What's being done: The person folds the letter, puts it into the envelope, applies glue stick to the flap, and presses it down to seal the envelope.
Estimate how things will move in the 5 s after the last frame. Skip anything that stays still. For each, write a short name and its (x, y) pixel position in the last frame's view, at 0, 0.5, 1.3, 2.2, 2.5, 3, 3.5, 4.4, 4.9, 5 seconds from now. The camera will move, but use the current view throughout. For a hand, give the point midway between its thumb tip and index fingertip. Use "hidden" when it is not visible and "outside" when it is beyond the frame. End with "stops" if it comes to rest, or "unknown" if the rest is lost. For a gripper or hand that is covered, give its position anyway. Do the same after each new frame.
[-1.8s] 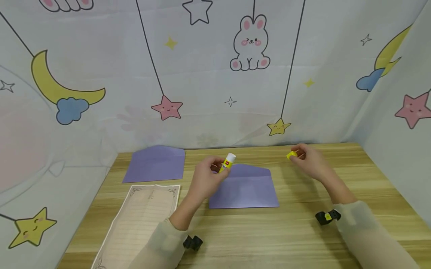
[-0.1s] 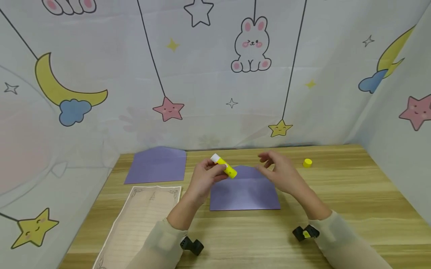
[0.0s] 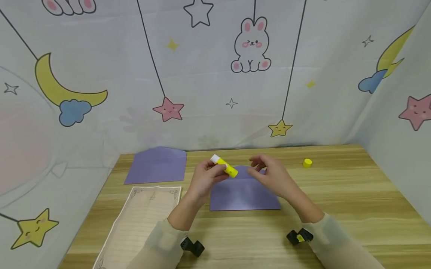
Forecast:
right hand: (244, 165) (231, 171) (233, 170) stops

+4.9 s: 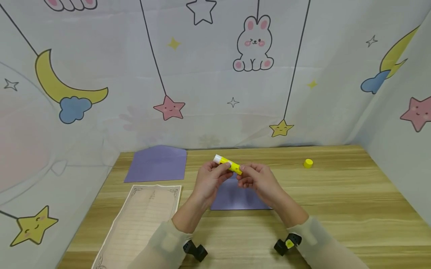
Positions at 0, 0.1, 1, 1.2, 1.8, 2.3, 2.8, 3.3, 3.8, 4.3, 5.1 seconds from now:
yellow and white glue stick: (228, 164) (228, 164) (228, 165) (228, 164) (230, 163) (242, 155) (261, 156) (268, 163) (266, 169) (260, 173) (248, 180)
left hand: (225, 162) (225, 162) (225, 163) (225, 162) (227, 163) (218, 159) (216, 158) (218, 176) (225, 188) (224, 191) (224, 191)
right hand: (234, 168) (234, 168) (234, 169) (233, 168) (234, 166) (245, 157) (262, 157) (268, 159) (266, 166) (255, 168) (241, 176)

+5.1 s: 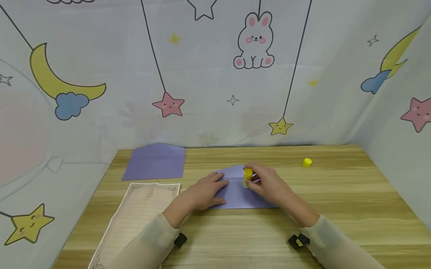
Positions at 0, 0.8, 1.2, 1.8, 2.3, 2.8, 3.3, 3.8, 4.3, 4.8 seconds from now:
yellow and white glue stick: (247, 179) (233, 179) (248, 178) (247, 180) (230, 181) (246, 178) (257, 170) (258, 163) (251, 153) (239, 152)
left hand: (223, 190) (224, 190) (223, 190) (223, 190) (224, 191) (223, 190) (224, 190) (225, 180) (228, 159) (234, 152)
right hand: (240, 174) (226, 175) (239, 174) (239, 177) (223, 178) (238, 176) (251, 166) (255, 158) (253, 152) (242, 154)

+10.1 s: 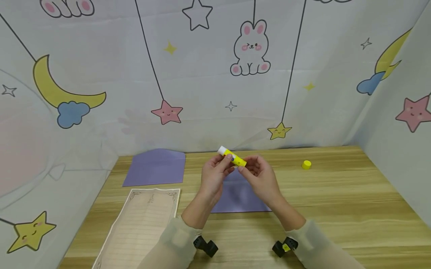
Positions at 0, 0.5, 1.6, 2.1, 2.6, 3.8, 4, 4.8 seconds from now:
yellow and white glue stick: (232, 157) (232, 157) (228, 158) (224, 159) (216, 164) (219, 174) (220, 174) (226, 174)
yellow glue stick cap: (306, 164) (306, 164) (306, 164) (306, 164) (306, 164) (300, 159) (286, 156) (243, 167)
left hand: (228, 154) (228, 154) (225, 153) (222, 155) (218, 161) (219, 173) (220, 173) (224, 174)
right hand: (237, 163) (238, 162) (241, 159) (266, 153) (294, 152) (291, 157) (279, 155) (239, 166)

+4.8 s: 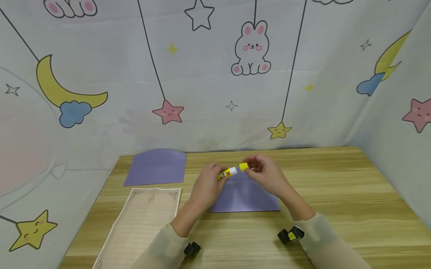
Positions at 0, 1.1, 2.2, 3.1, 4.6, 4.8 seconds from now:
right hand: (240, 166) (235, 170) (234, 171) (235, 172) stops

